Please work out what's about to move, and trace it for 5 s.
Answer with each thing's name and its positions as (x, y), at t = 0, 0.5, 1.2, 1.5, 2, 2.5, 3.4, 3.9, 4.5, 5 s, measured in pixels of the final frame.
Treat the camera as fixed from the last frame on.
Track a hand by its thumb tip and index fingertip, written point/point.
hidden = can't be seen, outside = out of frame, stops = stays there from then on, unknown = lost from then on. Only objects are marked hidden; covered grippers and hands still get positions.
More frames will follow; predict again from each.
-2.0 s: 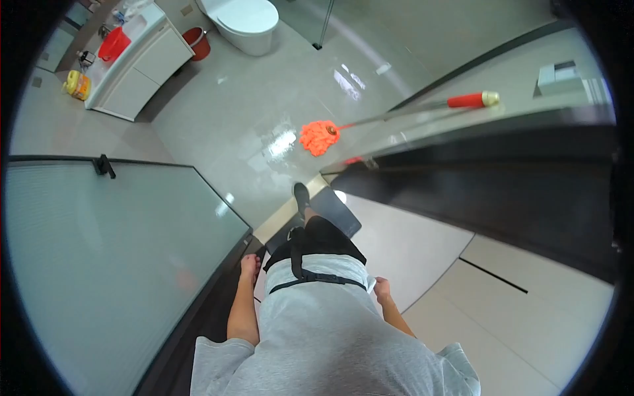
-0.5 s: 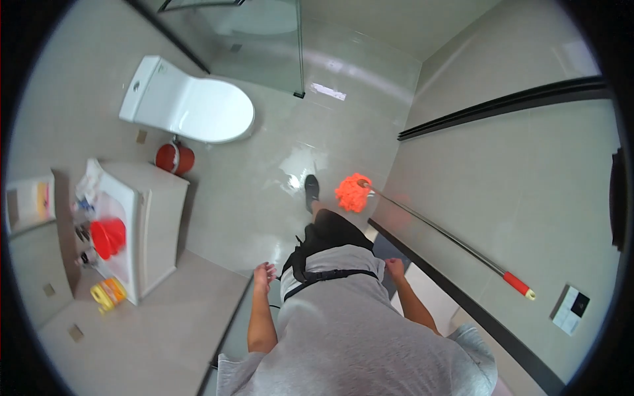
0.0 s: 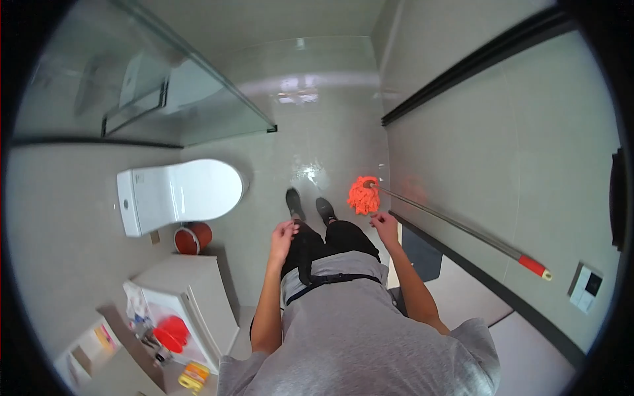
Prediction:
left hand: (290, 225)/(294, 222) (332, 206)/(335, 211) (325, 198)/(325, 201) (324, 196)/(324, 200) (326, 191)/(329, 196) (325, 189)/(326, 193) (323, 190)/(325, 190) (328, 189)/(328, 186) (322, 191)/(334, 183) (317, 192)/(332, 184)
right hand: (372, 219)/(373, 222) (338, 212)/(334, 208) (330, 204)/(326, 201) (328, 201)/(325, 199) (333, 199)/(330, 194) (330, 195)/(327, 191) (330, 194)/(328, 192) (335, 192)/(330, 188) (334, 194)/(328, 186) (329, 196)/(324, 192)

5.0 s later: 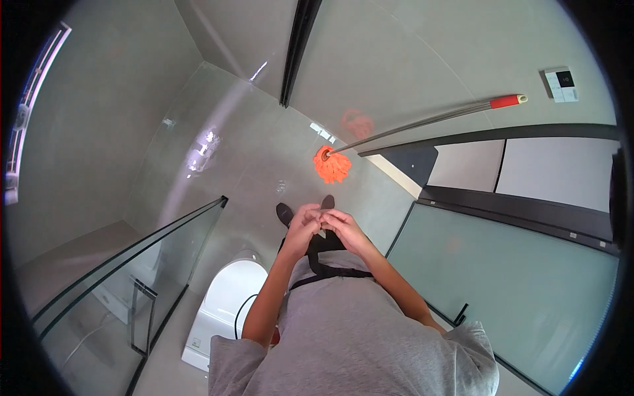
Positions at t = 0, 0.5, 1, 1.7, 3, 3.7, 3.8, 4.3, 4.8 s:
mop with orange head and red grip: (384, 134) (384, 134) (384, 134) (375, 121) (280, 96) (348, 127) (368, 146) (400, 262) (394, 293)
left hand: (317, 224)/(318, 206) (284, 224)/(281, 215) (314, 199)/(309, 190) (449, 126)/(444, 120) (313, 54)/(307, 62) (414, 170)/(408, 171) (427, 206)/(424, 206) (417, 334)/(416, 333) (427, 338)/(425, 336)
right hand: (327, 217)/(320, 217) (365, 206)/(365, 207) (387, 204)/(387, 203) (416, 259)/(417, 260) (395, 196)/(390, 195) (263, 288)/(260, 284) (261, 288)/(259, 283) (256, 295)/(256, 289) (268, 291)/(269, 286)

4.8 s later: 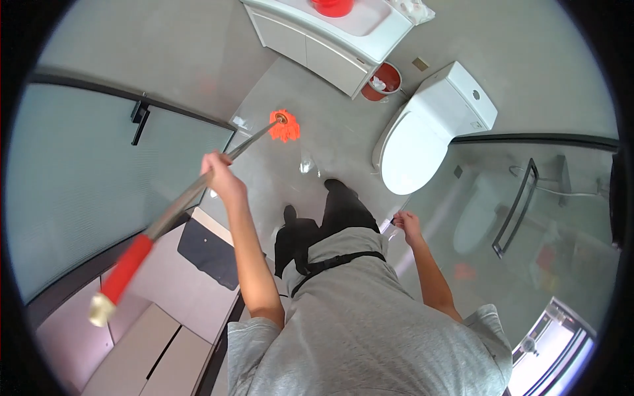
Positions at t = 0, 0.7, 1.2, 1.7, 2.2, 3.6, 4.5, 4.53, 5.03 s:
mop with orange head and red grip: (241, 149) (280, 254) (382, 325) (399, 344) (347, 316) (368, 318) (411, 335) (407, 331) (280, 261)
left hand: (212, 152)/(220, 161) (303, 247)/(293, 254) (375, 311)/(365, 315) (393, 333)/(385, 332) (355, 301)/(345, 304) (364, 296)/(356, 301) (406, 325)/(398, 324) (402, 321)/(394, 320) (293, 249)/(287, 253)
right hand: (400, 210)/(397, 213) (272, 337)/(287, 340) (377, 383)/(384, 387) (384, 376)/(388, 380) (297, 350)/(304, 354) (380, 374)/(386, 376) (385, 362)/(390, 367) (378, 360)/(384, 365) (233, 344)/(234, 336)

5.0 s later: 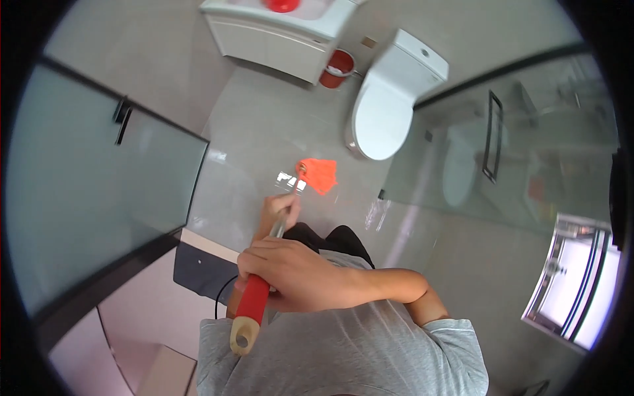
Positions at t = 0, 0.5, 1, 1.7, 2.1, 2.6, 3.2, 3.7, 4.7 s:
mop with orange head and red grip: (289, 201) (253, 169) (386, 236) (456, 315) (453, 288) (356, 202) (262, 145) (372, 205) (428, 313)
left hand: (298, 201)/(292, 208) (276, 181)/(272, 179) (366, 234)/(367, 232) (434, 307)/(431, 306) (435, 285)/(429, 282) (328, 224)/(324, 219) (254, 161)/(254, 158) (338, 198)/(344, 197) (409, 285)/(403, 288)
right hand: (258, 294)/(258, 276) (297, 231)/(308, 233) (418, 287)/(421, 291) (465, 327)/(465, 329) (442, 291)/(445, 287) (276, 248)/(282, 243) (251, 236)/(258, 230) (398, 253)/(401, 258) (435, 316)/(437, 318)

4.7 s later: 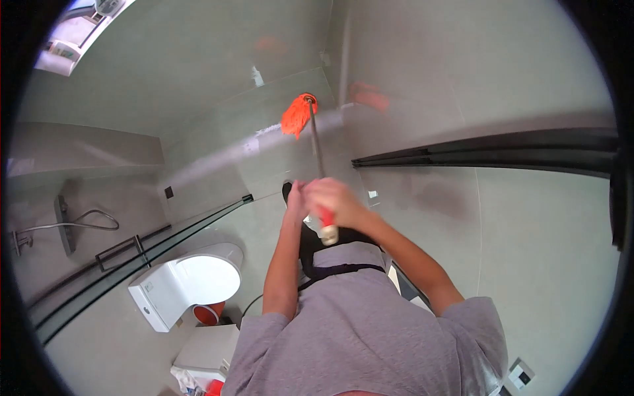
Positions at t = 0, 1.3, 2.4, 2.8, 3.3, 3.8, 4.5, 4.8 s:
mop with orange head and red grip: (317, 150) (252, 144) (234, 160) (305, 149) (308, 141) (251, 162) (177, 154) (195, 121)
left hand: (301, 186)/(310, 183) (290, 142)/(289, 149) (253, 161)/(263, 167) (352, 160)/(356, 162) (360, 147)/(365, 147) (284, 164)/(289, 166) (237, 217)/(243, 214) (237, 165)/(245, 166)
right hand: (315, 217)/(316, 211) (384, 121)/(378, 140) (330, 162)/(337, 164) (404, 198)/(418, 192) (446, 161)/(451, 173) (365, 165)/(365, 170) (238, 156)/(244, 155) (272, 102)/(279, 107)

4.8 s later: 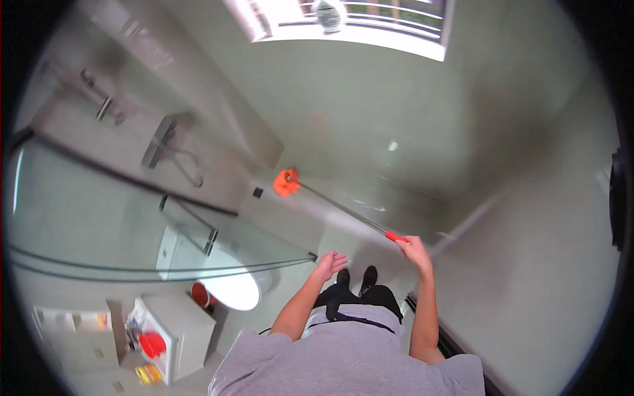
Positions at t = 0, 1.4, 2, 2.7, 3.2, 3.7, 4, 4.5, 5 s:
mop with orange head and red grip: (334, 203) (312, 142) (306, 111) (308, 145) (304, 149) (316, 161) (309, 164) (294, 144) (307, 144)
left hand: (333, 251)/(338, 254) (337, 153)/(338, 157) (308, 127)/(309, 130) (323, 167)/(324, 168) (316, 168)/(314, 169) (331, 187)/(328, 187) (320, 186)/(325, 191) (309, 165)/(314, 170) (331, 168)/(334, 172)
right hand: (396, 243)/(397, 248) (360, 96)/(361, 104) (343, 89)/(342, 86) (337, 156)/(349, 159) (321, 158)/(332, 162) (355, 201)/(364, 199) (336, 201)/(346, 206) (313, 146)/(321, 153) (346, 154)/(356, 154)

